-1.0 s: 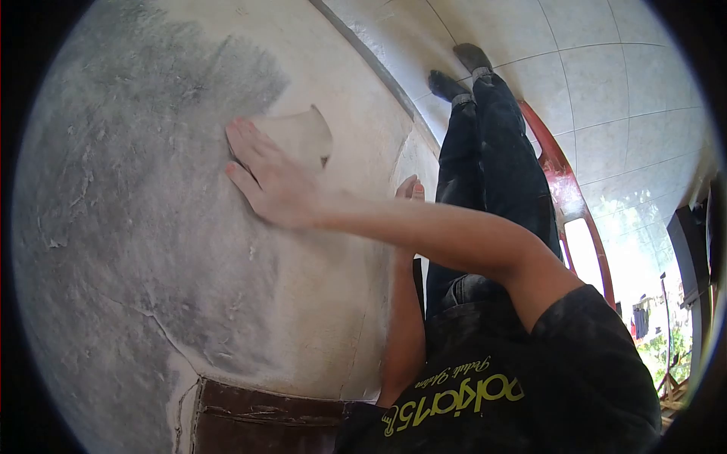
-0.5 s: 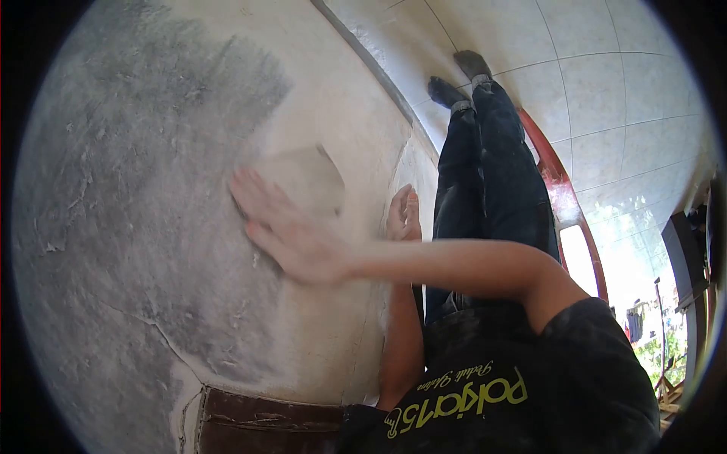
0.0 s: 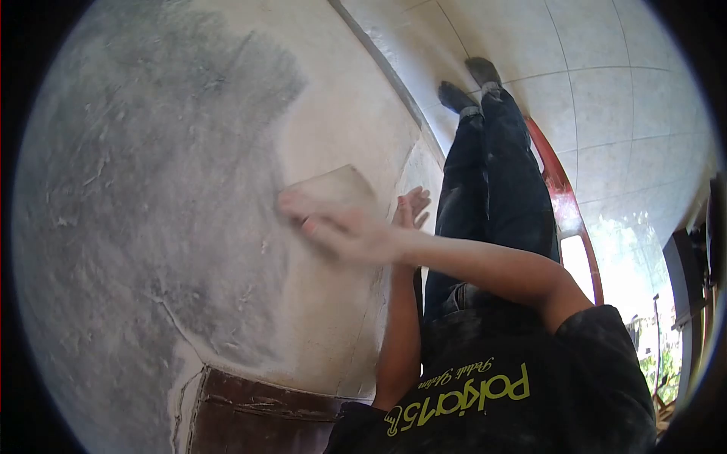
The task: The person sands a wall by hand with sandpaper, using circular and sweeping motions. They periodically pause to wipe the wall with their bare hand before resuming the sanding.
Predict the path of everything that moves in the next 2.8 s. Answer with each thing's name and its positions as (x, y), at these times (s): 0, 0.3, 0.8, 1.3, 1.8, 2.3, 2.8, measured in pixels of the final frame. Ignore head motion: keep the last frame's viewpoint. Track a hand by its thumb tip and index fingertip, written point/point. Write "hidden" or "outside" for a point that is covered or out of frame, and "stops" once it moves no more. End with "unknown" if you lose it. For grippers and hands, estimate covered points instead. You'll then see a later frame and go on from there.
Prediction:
beige sandpaper sheet: (331, 197) (371, 181) (408, 202) (379, 177) (354, 226) (347, 228) (337, 236)
left hand: (401, 197)/(416, 188) (351, 197)/(389, 169) (412, 202)/(391, 177) (420, 206)/(411, 191) (424, 200)/(422, 186) (421, 205)/(418, 192) (421, 199)/(422, 187)
right hand: (311, 223)/(287, 202) (377, 189)/(366, 200) (373, 169)/(399, 193) (344, 209)/(326, 168) (317, 253)/(303, 207) (311, 262)/(300, 209) (287, 264)/(288, 210)

